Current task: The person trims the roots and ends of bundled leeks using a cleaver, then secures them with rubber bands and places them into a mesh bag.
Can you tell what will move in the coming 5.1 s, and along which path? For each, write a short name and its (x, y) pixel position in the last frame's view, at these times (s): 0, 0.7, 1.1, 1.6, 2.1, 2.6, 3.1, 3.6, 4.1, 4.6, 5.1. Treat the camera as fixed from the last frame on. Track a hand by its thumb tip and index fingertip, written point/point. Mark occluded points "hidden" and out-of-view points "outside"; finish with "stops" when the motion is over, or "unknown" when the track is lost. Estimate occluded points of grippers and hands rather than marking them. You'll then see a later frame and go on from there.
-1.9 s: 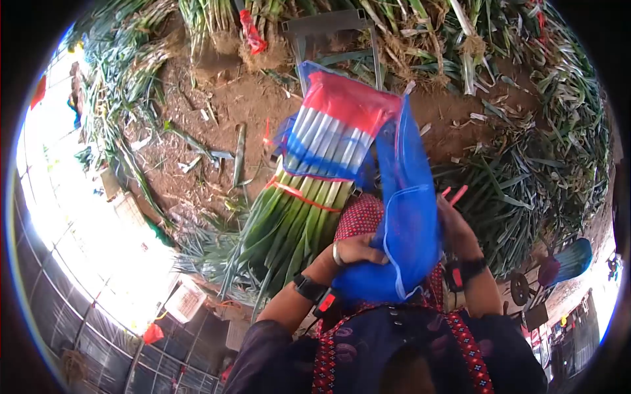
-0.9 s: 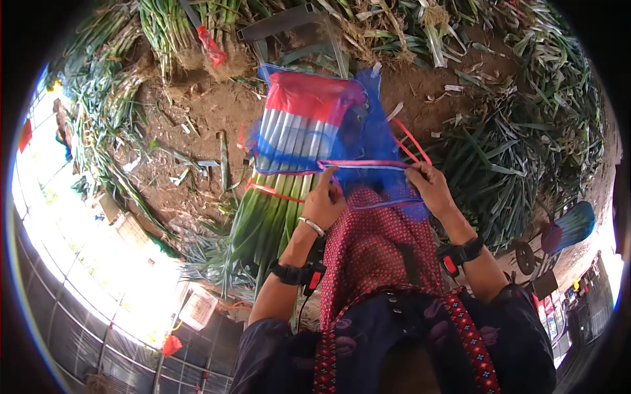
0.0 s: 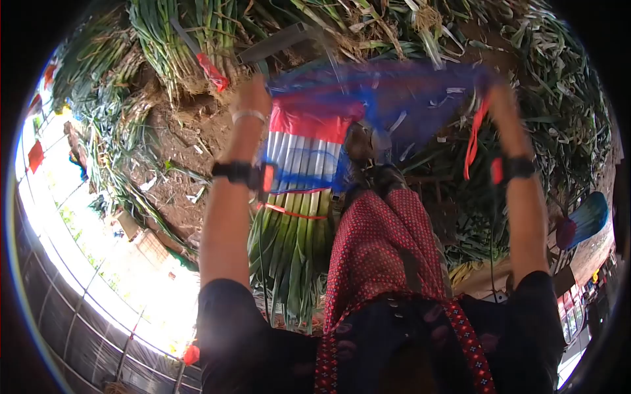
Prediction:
blue mesh bag: (389, 98) (319, 81) (317, 111) (308, 133) (313, 122) (313, 129) (313, 136) (309, 140) (266, 174) stops
left hand: (263, 90)/(260, 81) (241, 129)/(247, 122) (271, 138)/(267, 139) (281, 209)/(280, 204) (274, 120)/(273, 116) (258, 158)/(256, 153) (264, 136)/(263, 135) (264, 163)/(265, 164) (336, 218)/(336, 217) (333, 242)/(328, 245) (310, 283)/(312, 273)
right hand: (483, 83)/(483, 75) (361, 122)/(356, 115) (354, 171)/(354, 167) (349, 184)/(346, 179) (347, 124)/(348, 127) (354, 174)/(356, 171) (348, 149)/(351, 146) (349, 177)/(353, 174) (282, 167)/(288, 164) (262, 265)/(248, 252) (256, 270)/(245, 263)

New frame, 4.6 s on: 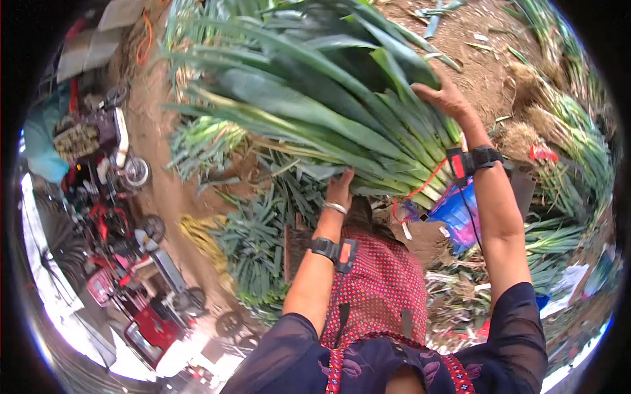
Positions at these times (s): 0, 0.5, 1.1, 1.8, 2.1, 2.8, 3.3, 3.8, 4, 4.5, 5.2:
left hand: (354, 179)/(345, 165) (338, 166)/(332, 152) (338, 127)/(326, 120) (332, 100)/(330, 111) (331, 101)/(333, 115) (336, 112)/(332, 132) (331, 94)/(323, 129) (334, 108)/(330, 139) (328, 100)/(347, 117) (328, 88)/(341, 109) (341, 100)/(321, 128)
right hand: (413, 89)/(426, 64) (395, 58)/(402, 34) (362, 52)/(389, 34) (339, 68)/(368, 29) (334, 66)/(364, 24) (333, 64)/(360, 30) (335, 66)/(360, 31) (333, 62)/(362, 32) (336, 61)/(368, 32) (341, 50)/(372, 28) (537, 165)/(534, 169)

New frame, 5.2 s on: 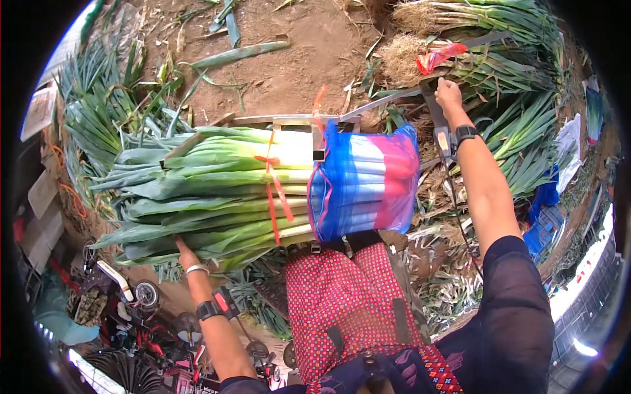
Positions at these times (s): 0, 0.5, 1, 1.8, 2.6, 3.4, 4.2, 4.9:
long knife with red-wrapped handle: (463, 47) (463, 47) (463, 47) (437, 30) (326, 38) (131, 298) (253, 314) (216, 285)
yellowed leek leaf: (161, 267) (161, 267) (161, 267) (161, 267) (161, 267) (161, 267) (192, 292) (187, 296)
left hand: (173, 234)/(189, 245) (173, 243)/(177, 240) (176, 240)/(193, 251) (191, 258)/(181, 254) (188, 234)/(193, 229) (176, 286)/(175, 279) (191, 290)/(194, 287) (185, 294)/(189, 291)
right hand: (438, 76)/(438, 83) (432, 48)/(440, 56) (453, 65)/(456, 67) (409, 45)/(407, 32) (359, 197)/(341, 152) (161, 338)/(163, 320) (273, 337)/(274, 323) (243, 299)/(238, 285)

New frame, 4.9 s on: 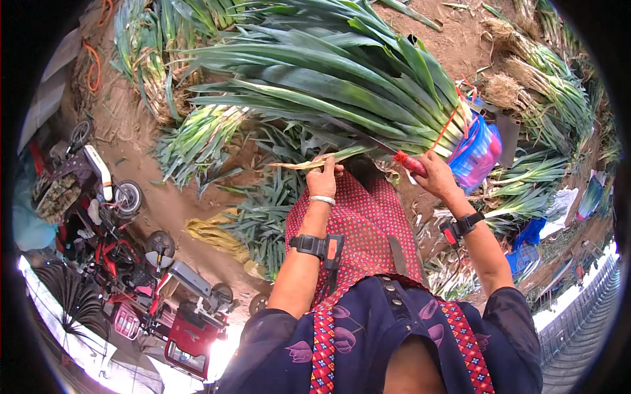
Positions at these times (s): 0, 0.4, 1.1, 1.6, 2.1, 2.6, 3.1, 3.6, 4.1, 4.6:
long knife with red-wrapped handle: (396, 155) (365, 158) (467, 117) (424, 53) (424, 55) (438, 73) (351, 116) (353, 107) (348, 103) (369, 114)
left hand: (331, 156)/(332, 156) (313, 164)/(316, 164) outside (377, 27)/(365, 30) (390, 19)/(384, 18) (354, 29)/(356, 31) (353, 33)/(351, 35) (354, 31)/(355, 34) (353, 30)/(352, 32) (357, 33)/(346, 33)
right hand: (415, 177)/(419, 162) (381, 174)/(382, 161) (443, 139)/(442, 139) (396, 62)/(397, 68) (396, 65)/(398, 70) (400, 86)/(401, 89) (324, 171)/(342, 169) (324, 154)/(345, 153) (322, 147)/(341, 148) (347, 165)/(353, 161)

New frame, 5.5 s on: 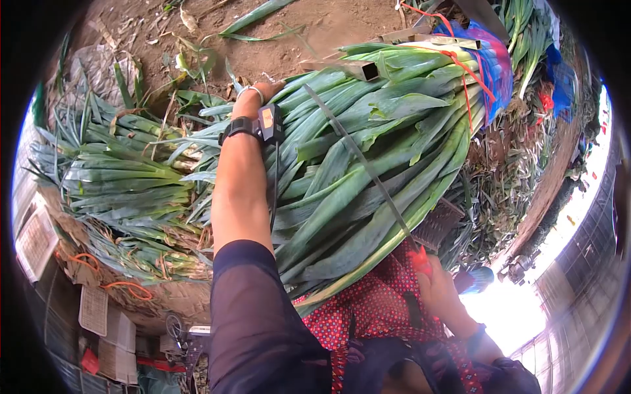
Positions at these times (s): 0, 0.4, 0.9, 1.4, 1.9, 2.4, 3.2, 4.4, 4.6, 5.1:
long knife with red-wrapped handle: (408, 234) (367, 175) (369, 181) (363, 179) (361, 169) (342, 158) (379, 202) (373, 211) hidden hidden
bunch of cut green leek tops: hidden (300, 189) (300, 190) (294, 185) (296, 189) (293, 190) (308, 198) (311, 209) (313, 211) (308, 206)
left hand: (278, 88)/(271, 92) (277, 93)/(275, 92) (273, 91)/(270, 94) (267, 96)/(264, 101) (272, 104)/(270, 104) (272, 106)/(271, 111) (252, 122)/(256, 120) (263, 157)/(267, 155) (261, 163)/(268, 163) (262, 162)/(268, 160)
right hand: (420, 272)/(426, 258) (381, 216)/(395, 212) (376, 221)/(385, 222) (378, 221)/(381, 214) (371, 204)/(373, 201) (351, 186)/(361, 183) (389, 232)/(394, 226) (370, 222)/(366, 212) (374, 229)/(377, 220) (368, 236)/(373, 218)

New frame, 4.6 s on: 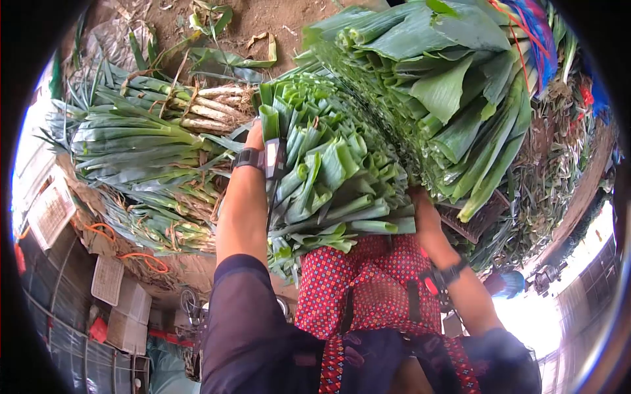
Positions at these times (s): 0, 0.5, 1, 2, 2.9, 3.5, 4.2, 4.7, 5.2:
long knife with red-wrapped handle: hidden hidden hidden hidden hidden (456, 220) (459, 326) (455, 333) (363, 291)
bunch of cut green leek tops: (330, 167) (330, 168) (330, 172) (332, 182) (263, 289) (353, 261) (462, 264) stops
left hand: (274, 115)/(283, 117) (278, 118)/(286, 116) (278, 122)/(289, 124) (271, 157)/(280, 156) (186, 312)/(184, 301) (407, 287)/(394, 277) (487, 315)/(481, 311) (447, 333)/(448, 327) (351, 316)/(348, 305)
right hand: (410, 204)/(415, 193) (401, 214)/(409, 192) (399, 206)/(399, 196) (391, 188)/(389, 180) (358, 272)/(354, 266) (404, 304)/(401, 299) (456, 318)/(456, 314) (438, 358)/(459, 344) (461, 202)/(461, 189)

